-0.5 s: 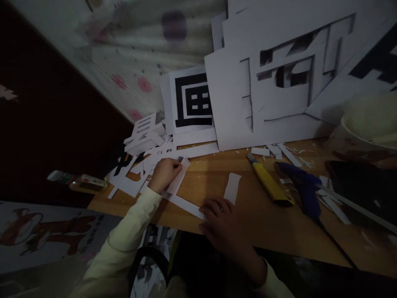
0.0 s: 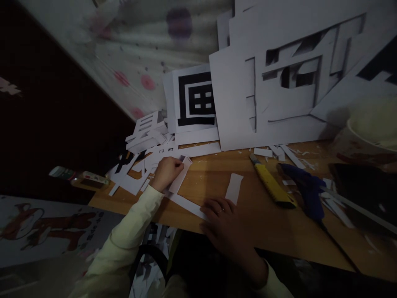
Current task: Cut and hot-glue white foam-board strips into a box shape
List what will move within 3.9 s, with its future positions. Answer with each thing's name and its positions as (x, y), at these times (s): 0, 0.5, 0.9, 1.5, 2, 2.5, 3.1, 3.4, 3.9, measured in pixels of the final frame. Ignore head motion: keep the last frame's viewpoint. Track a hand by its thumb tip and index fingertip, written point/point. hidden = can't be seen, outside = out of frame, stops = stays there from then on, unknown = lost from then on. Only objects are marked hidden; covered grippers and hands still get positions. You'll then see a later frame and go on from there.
left hand: (182, 165)/(182, 171) (182, 165)/(183, 173) (182, 165)/(183, 173) (182, 165)/(183, 171) (184, 171)/(182, 170) (185, 166)/(186, 163) (185, 166)/(186, 166) (184, 172)/(183, 172) (184, 171)/(183, 175)
right hand: (204, 223)/(200, 212) (205, 223)/(200, 212) (206, 223)/(200, 212) (208, 224)/(200, 212) (208, 223)/(200, 211) (211, 220)/(199, 214) (214, 222)/(198, 217) (212, 221)/(197, 217) (210, 221)/(198, 217)

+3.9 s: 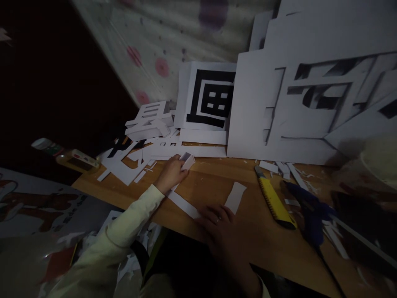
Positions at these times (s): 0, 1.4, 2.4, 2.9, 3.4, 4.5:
U-shaped white foam-board piece with box walls: (182, 172) (182, 174) (182, 173) (182, 173) (183, 172) (186, 181)
left hand: (186, 170)/(183, 173) (190, 163)/(188, 167) (192, 161)/(188, 167) (192, 160)/(191, 166) (191, 160)/(190, 165) (183, 160)/(183, 149)
right hand: (205, 226)/(193, 221) (202, 227)/(193, 220) (202, 229)/(193, 222) (206, 228)/(193, 221) (207, 227)/(192, 219) (230, 229)/(220, 218)

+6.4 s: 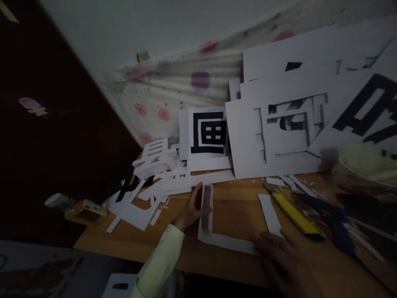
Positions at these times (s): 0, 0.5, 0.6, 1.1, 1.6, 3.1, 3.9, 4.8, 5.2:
U-shaped white foam-board piece with box walls: (207, 212) (207, 212) (206, 213) (207, 213) (208, 211) (207, 211) (198, 201) stops
left hand: (212, 209)/(203, 183) (212, 209)/(204, 183) (212, 209)/(204, 183) (212, 208)/(204, 183) (212, 209)/(205, 184) (206, 236)/(208, 230) (192, 217)/(193, 217) stops
right hand: (265, 254)/(254, 244) (265, 254)/(253, 245) (266, 254)/(253, 245) (265, 254)/(252, 245) (266, 254)/(252, 246) (264, 259)/(253, 253) (231, 263)/(226, 260) stops

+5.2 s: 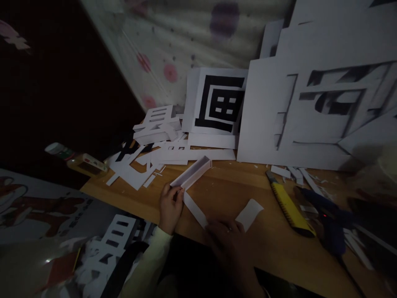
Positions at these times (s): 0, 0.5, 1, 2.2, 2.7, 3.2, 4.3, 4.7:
left hand: (183, 189)/(184, 190) (183, 190)/(184, 190) (184, 191)/(182, 187) (192, 184)/(190, 184) (185, 185)/(183, 186) (188, 184)/(189, 182) (200, 177)/(195, 177) (196, 182)/(193, 178)

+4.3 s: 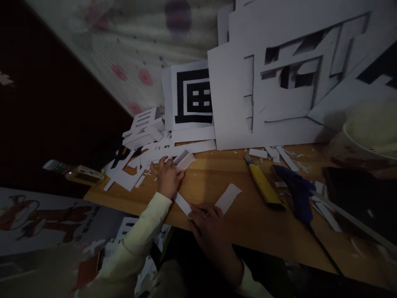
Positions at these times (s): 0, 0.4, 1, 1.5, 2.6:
U-shaped white foam-board piece with box walls: (179, 166) (178, 167) (176, 168) (181, 180) (175, 180)
left hand: (183, 170)/(179, 171) (179, 176)/(176, 172) (176, 178)/(175, 172) (161, 176)/(161, 186) (167, 180)/(173, 170)
right hand: (190, 220)/(188, 222) (190, 220)/(188, 221) (196, 219)/(190, 218) (231, 221)/(216, 206) (181, 191)/(186, 174)

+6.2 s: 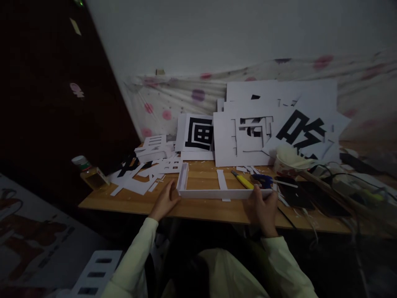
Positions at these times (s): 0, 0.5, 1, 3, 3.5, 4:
long white foam-board strip: (222, 195) (215, 190) (214, 195) (212, 190) stops
left hand: (180, 196)/(175, 179) (172, 190)/(174, 180) (173, 190)/(177, 183) (176, 189)/(174, 174) stops

